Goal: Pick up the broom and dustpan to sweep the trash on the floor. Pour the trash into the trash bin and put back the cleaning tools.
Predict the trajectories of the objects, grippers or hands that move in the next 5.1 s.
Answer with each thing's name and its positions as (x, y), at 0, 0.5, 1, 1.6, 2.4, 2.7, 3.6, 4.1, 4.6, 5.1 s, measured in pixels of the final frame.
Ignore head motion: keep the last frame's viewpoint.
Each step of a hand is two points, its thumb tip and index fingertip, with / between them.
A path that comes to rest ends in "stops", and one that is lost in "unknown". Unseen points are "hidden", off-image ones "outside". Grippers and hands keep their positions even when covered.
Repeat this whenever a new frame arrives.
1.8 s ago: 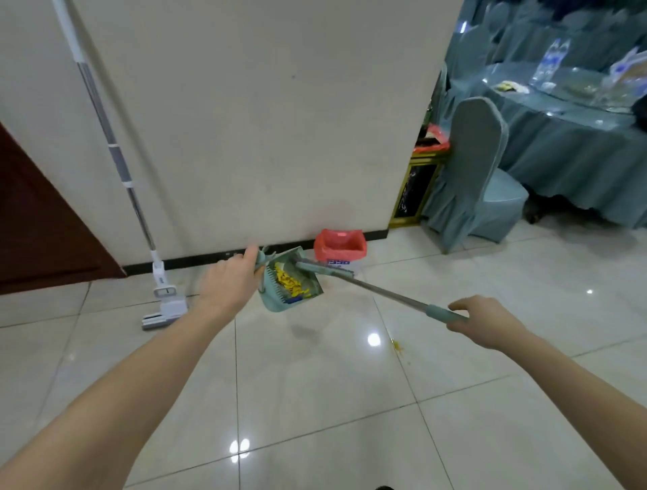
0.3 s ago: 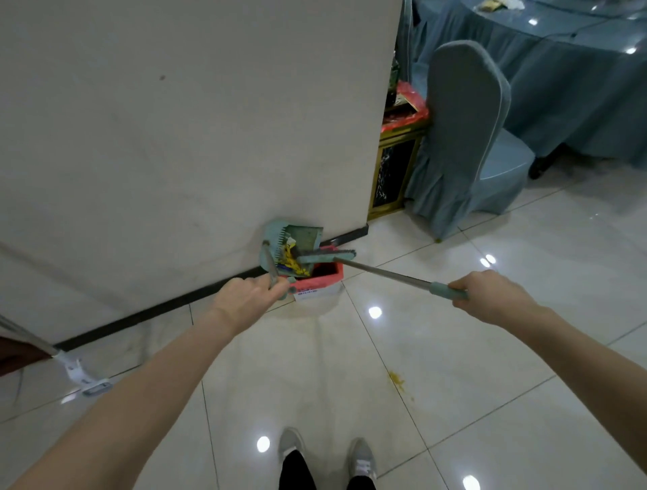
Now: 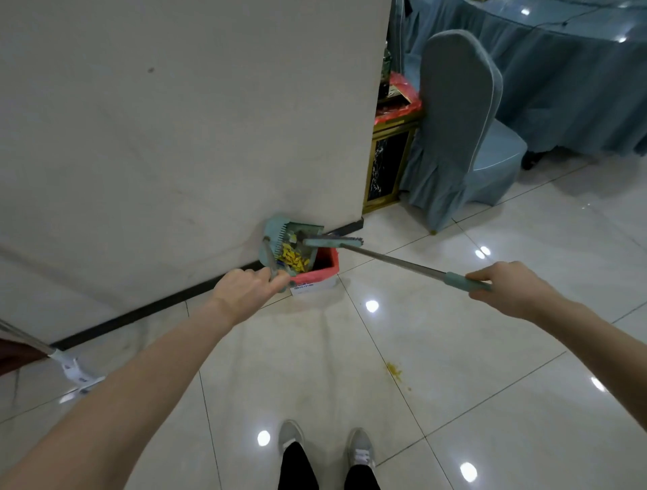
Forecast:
green long-handled dustpan: (288, 243) (290, 241) (297, 238) (305, 245) (308, 243) (308, 246) (286, 280) (206, 368) (129, 397) (162, 341)
green broom with yellow tip: (396, 262) (377, 268) (374, 270) (379, 267) (378, 267) (376, 280) (381, 295) (337, 301) (218, 321) (185, 304)
pile of yellow trash scraps: (292, 257) (289, 256) (296, 258) (303, 269) hidden hidden hidden hidden hidden hidden
left hand: (248, 300)/(270, 276) (258, 281)/(277, 266) (270, 278)/(291, 271) (272, 278)/(299, 272) (272, 276)/(298, 270) (270, 277)/(295, 270) (238, 299)/(264, 279) (172, 328)/(179, 301) (141, 366)/(140, 340) (181, 340)/(181, 321)
right hand: (473, 287)/(466, 278) (443, 299)/(439, 291) (437, 302)/(432, 299) (444, 300)/(437, 292) (442, 299)/(436, 292) (439, 307)/(431, 303) (446, 306)/(439, 298) (401, 306)/(397, 290) (289, 303)/(289, 301) (217, 288)/(223, 287)

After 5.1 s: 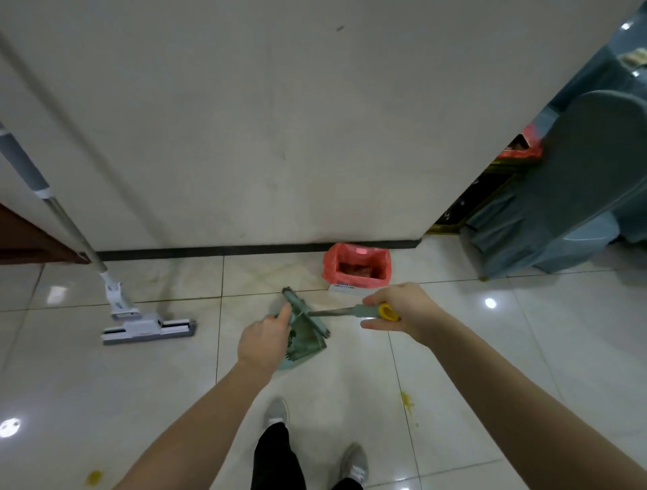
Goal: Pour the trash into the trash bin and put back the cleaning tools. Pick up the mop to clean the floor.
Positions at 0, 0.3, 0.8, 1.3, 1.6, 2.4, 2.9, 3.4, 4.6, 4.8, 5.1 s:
green long-handled dustpan: (300, 341) (307, 321) (285, 304) (273, 300) (270, 304) (308, 337) stops
green broom with yellow tip: (339, 312) (340, 298) (340, 296) (325, 294) (323, 295) (298, 312) stops
white and grey sponge mop: (24, 165) (24, 165) (24, 165) (24, 165) (24, 165) (24, 165) outside outside outside outside outside
left hand: (285, 331)/(286, 309) (317, 318)/(313, 298) (327, 312)/(321, 294) (303, 310)/(313, 291) (304, 311)/(313, 294) (110, 311)/(107, 295) outside (2, 110)/outside (25, 306)/(9, 300) (25, 394)/(12, 387) outside
right hand: (367, 303)/(368, 302) (357, 271)/(359, 266) (338, 263)/(345, 267) (305, 258)/(313, 257) (305, 259)/(314, 261) (153, 228)/(154, 205) outside outside (50, 265)/(11, 261) (50, 347)/outside outside

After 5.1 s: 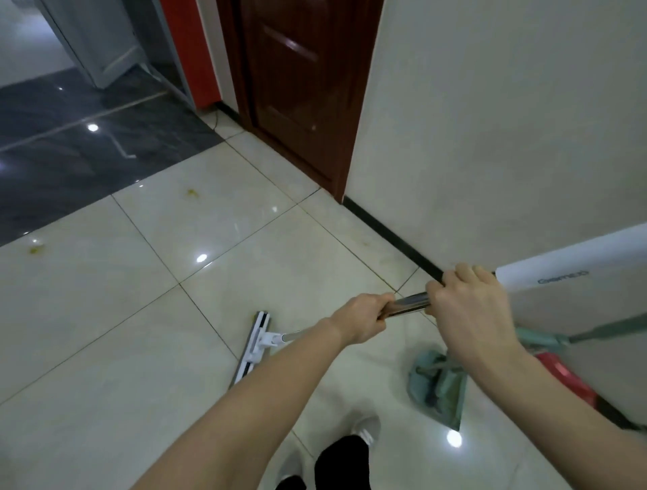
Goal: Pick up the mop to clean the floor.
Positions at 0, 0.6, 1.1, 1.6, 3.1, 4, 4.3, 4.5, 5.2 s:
white and grey sponge mop: (389, 308) outside outside outside (196, 280) (148, 101) (127, 82) (136, 89) (244, 142)
left hand: (379, 319)/(386, 311) (427, 473)/(436, 466) outside outside (237, 302)/(240, 303) (184, 141)/(184, 143) (161, 119)/(160, 122) (169, 127)/(170, 130) (267, 175)/(263, 181)
right hand: (457, 322)/(457, 314) outside outside outside (235, 335)/(224, 322) (179, 141)/(174, 138) (160, 119)/(156, 117) (170, 126)/(163, 124) (293, 166)/(274, 170)

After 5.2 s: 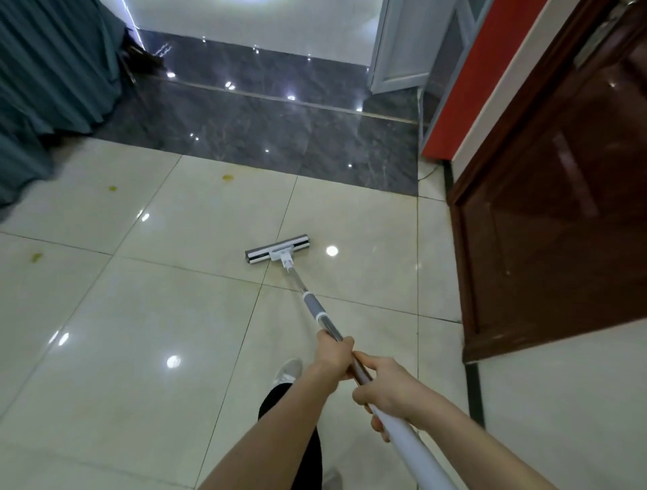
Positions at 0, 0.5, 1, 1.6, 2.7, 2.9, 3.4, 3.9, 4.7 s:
white and grey sponge mop: (322, 318) (317, 270) (277, 146) (284, 70) (231, 21) (246, 12) outside (193, 1) outside
left hand: (348, 340)/(340, 338) (338, 289)/(332, 290) (295, 162)/(294, 162) (296, 87)/(297, 88) (243, 33)/(243, 40) (254, 23)/(254, 33) (266, 8)/(264, 18) (202, 10)/(202, 20) outside
right hand: (361, 396)/(341, 364) (353, 321)/(333, 298) (305, 163)/(291, 163) (318, 66)/(303, 70) (261, 9)/(249, 19) outside/(267, 4) outside outside outside

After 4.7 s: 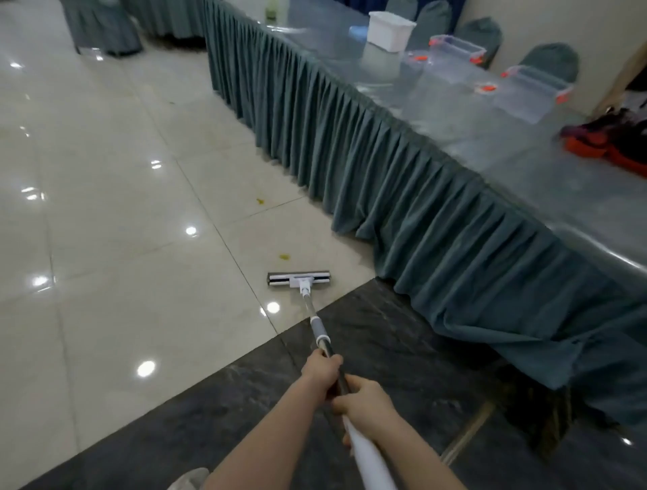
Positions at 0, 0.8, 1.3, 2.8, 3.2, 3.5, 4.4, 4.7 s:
white and grey sponge mop: (322, 339) (358, 272) (312, 161) (201, 36) (186, 18) (177, 12) (153, 1) (171, 6)
left hand: (340, 358)/(335, 359) (371, 292)/(367, 292) (323, 176)/(323, 180) (213, 53)/(213, 55) (194, 32)/(195, 33) (185, 24)/(187, 28) (162, 12)/(162, 12) (182, 18)/(182, 18)
right hand: (337, 411)/(324, 397) (390, 313)/(374, 291) (337, 171)/(325, 168) (210, 34)/(204, 31) (193, 15)/(187, 18) (185, 9)/(179, 12) (162, 3)/(158, 6) (185, 6)/(178, 5)

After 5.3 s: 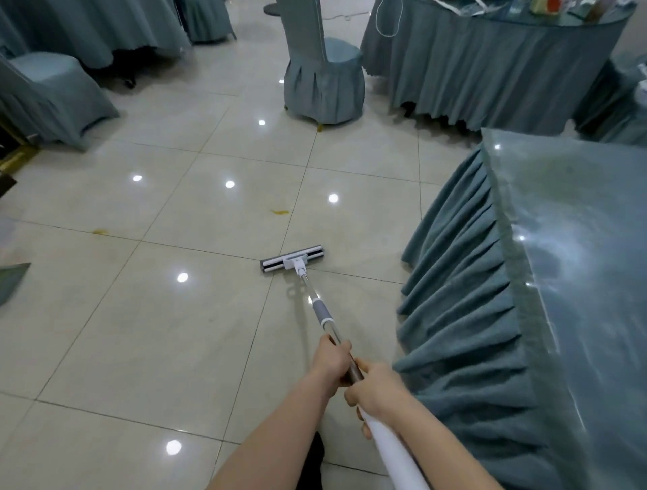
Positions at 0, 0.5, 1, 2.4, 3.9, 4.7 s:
white and grey sponge mop: (327, 320) (284, 188) (277, 116) (332, 47) (507, 61) (364, 68)
left hand: (344, 344)/(344, 344) (305, 208)/(305, 210) (293, 131)/(294, 136) (339, 58)/(337, 61) (504, 72)/(499, 76) (367, 77)/(366, 83)
right hand: (357, 401)/(336, 377) (307, 216)/(293, 203) (302, 126)/(293, 130) (363, 38)/(357, 43) (545, 47)/(537, 53) (398, 54)/(392, 61)

